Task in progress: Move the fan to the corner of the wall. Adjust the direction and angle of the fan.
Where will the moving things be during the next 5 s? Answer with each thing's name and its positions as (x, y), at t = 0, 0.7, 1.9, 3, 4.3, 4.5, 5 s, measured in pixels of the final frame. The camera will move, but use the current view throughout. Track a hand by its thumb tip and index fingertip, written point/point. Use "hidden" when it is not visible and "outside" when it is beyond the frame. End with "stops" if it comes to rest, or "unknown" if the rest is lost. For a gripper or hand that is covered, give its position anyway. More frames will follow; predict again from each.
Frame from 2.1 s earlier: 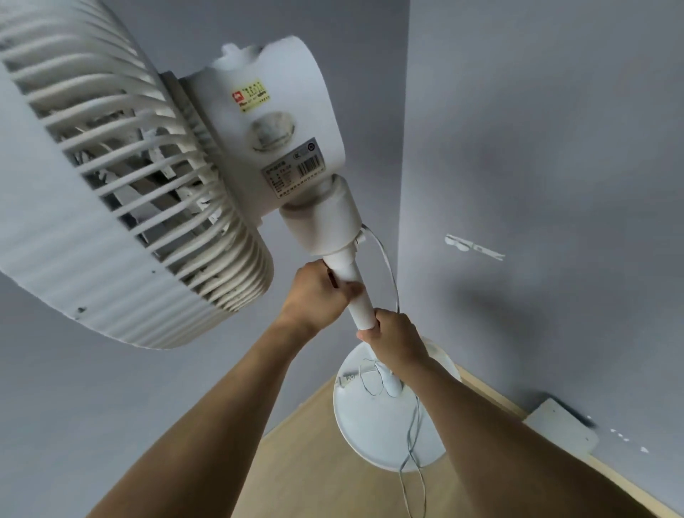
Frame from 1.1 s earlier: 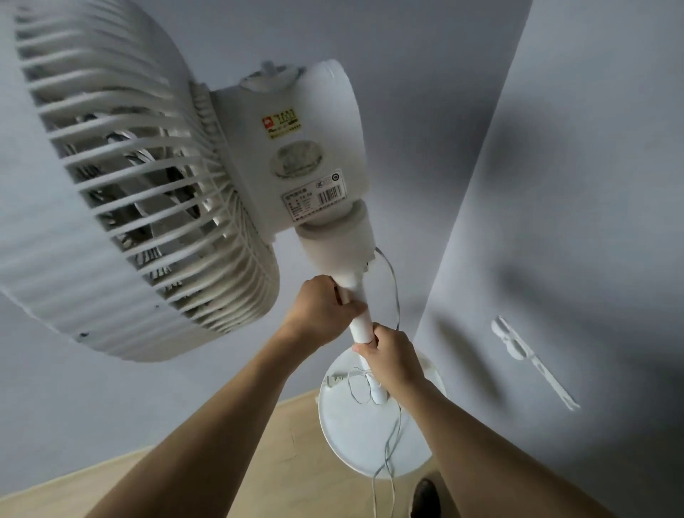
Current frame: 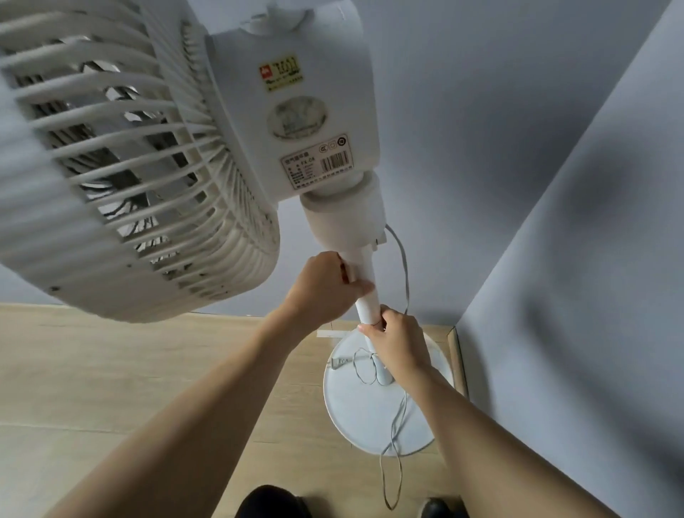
white pedestal fan: (313, 168) (365, 243) (422, 257) (428, 261) (461, 355) (458, 348) (449, 341)
white power cord: (404, 406) (412, 421) (441, 409) (435, 413) stops
left hand: (369, 284)/(354, 285) (394, 334)/(382, 331) (436, 330)/(425, 327) (434, 328)/(413, 316) (437, 378)/(399, 254) (418, 376)/(385, 252) (408, 370)/(379, 248)
right hand: (361, 323)/(374, 328) (382, 355)/(390, 359) (417, 348)/(423, 350) (435, 361)/(428, 357) (484, 245)/(508, 211) (479, 215)/(489, 193) (464, 234)/(453, 239)

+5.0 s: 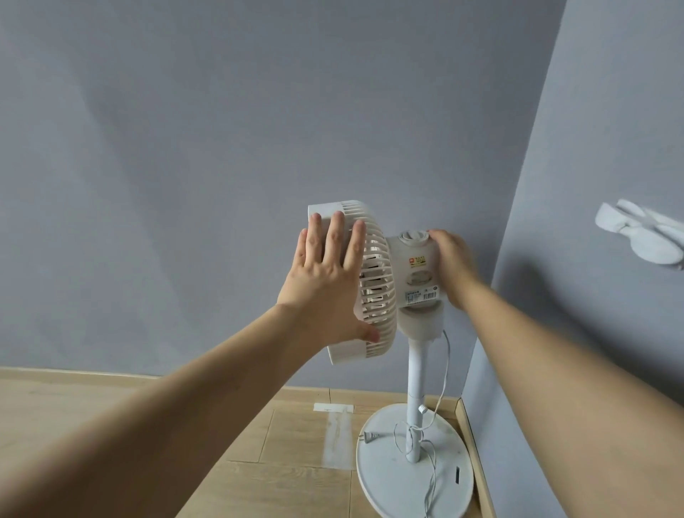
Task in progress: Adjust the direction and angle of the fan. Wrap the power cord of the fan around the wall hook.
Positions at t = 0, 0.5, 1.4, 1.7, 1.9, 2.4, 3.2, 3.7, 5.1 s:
white power cord: (430, 446) (430, 446) (430, 446) (430, 446) (430, 446) (440, 430) (500, 466) (547, 427) outside
left hand: (387, 332)/(356, 214) (363, 338)/(348, 222) (346, 331)/(339, 220) (382, 305)/(364, 213) (420, 290)/(420, 224) (441, 329)/(464, 297) (476, 352)/(469, 356) (495, 292)/(517, 292) (506, 239)/(524, 233)
right hand: (429, 232)/(422, 240) (438, 234)/(429, 246) (428, 234)/(422, 246) (461, 254)/(444, 267) (462, 317)/(461, 318) (449, 362)/(444, 357) (515, 403)/(510, 411) (554, 360)/(553, 366) (683, 269)/outside

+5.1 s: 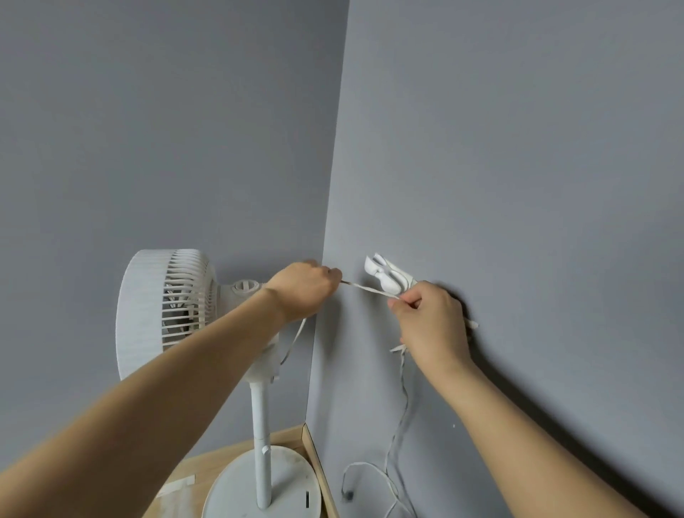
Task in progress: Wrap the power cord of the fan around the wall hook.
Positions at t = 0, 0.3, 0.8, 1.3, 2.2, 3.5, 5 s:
white power cord: (403, 358) (400, 352) (384, 366) (413, 343) (402, 276) (429, 368) (311, 322)
left hand: (312, 283)/(324, 278) (335, 278)/(340, 279) (327, 259)/(315, 263) (363, 263)/(365, 264) (368, 233)/(366, 238) (390, 260)/(379, 260) (313, 302)/(311, 305)
right hand: (397, 297)/(401, 310) (396, 286)/(400, 311) (370, 331)/(364, 340) (397, 297)/(382, 319) (376, 290)/(379, 302) (419, 311)/(405, 317) (367, 278)/(367, 275)

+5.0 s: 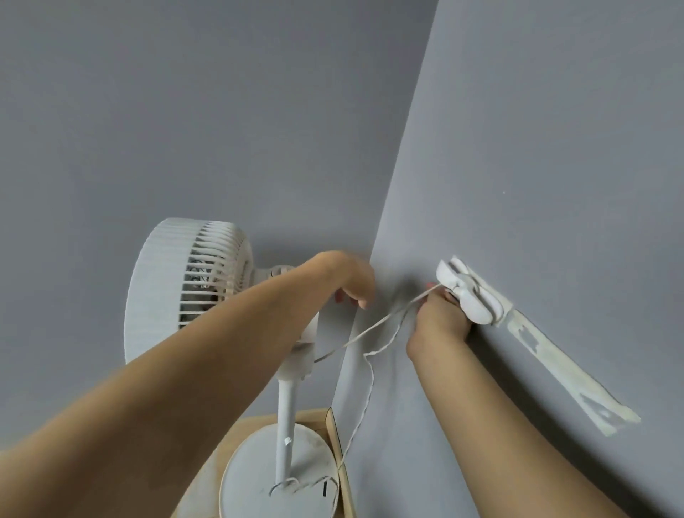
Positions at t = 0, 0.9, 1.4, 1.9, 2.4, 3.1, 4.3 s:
white power cord: (369, 355) (382, 288) (462, 209) (474, 130) outside (649, 335) (478, 354)
left hand: (364, 303)/(359, 303) (394, 274)/(387, 288) (451, 182)/(424, 195) (478, 39)/(491, 46) outside (449, 259)/(464, 268) (484, 296)/(484, 286)
right hand: (437, 285)/(436, 281) (434, 273)/(427, 268) (416, 308)/(427, 307) (471, 189)/(469, 172) outside/(545, 16) outside (455, 373)/(440, 391)

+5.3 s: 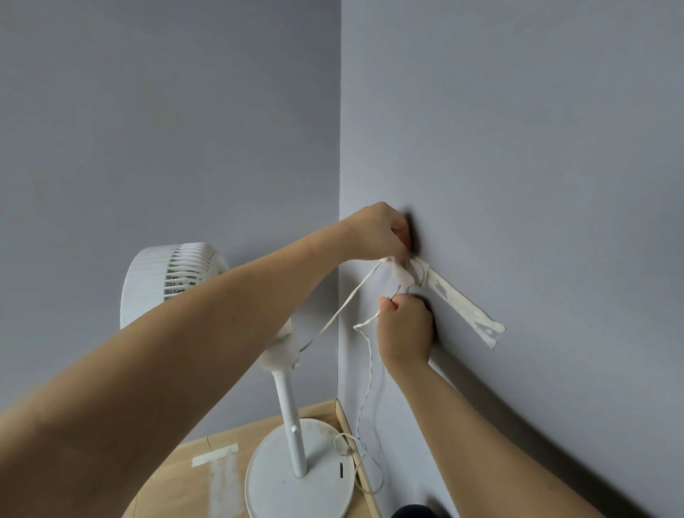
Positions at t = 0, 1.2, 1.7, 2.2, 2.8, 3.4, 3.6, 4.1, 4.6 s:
white power cord: (363, 324) (349, 257) (334, 245) (355, 242) (376, 100) (363, 80) (374, 173) (387, 306) (385, 362)
left hand: (400, 257)/(401, 254) (329, 261)/(325, 283) (353, 205)/(352, 215) (378, 190)/(377, 203) (357, 47)/(335, 58) (346, 129)/(323, 136) (343, 228)/(350, 230) (411, 256)/(398, 265) (417, 255)/(396, 257)
right hand: (390, 299)/(386, 317) (378, 265)/(369, 260) (350, 280)/(353, 282) (366, 290)/(365, 293) (366, 187)/(371, 179) (412, 65)/(415, 110) (437, 132)/(444, 176) (451, 280)/(442, 304) (427, 366)/(415, 324)

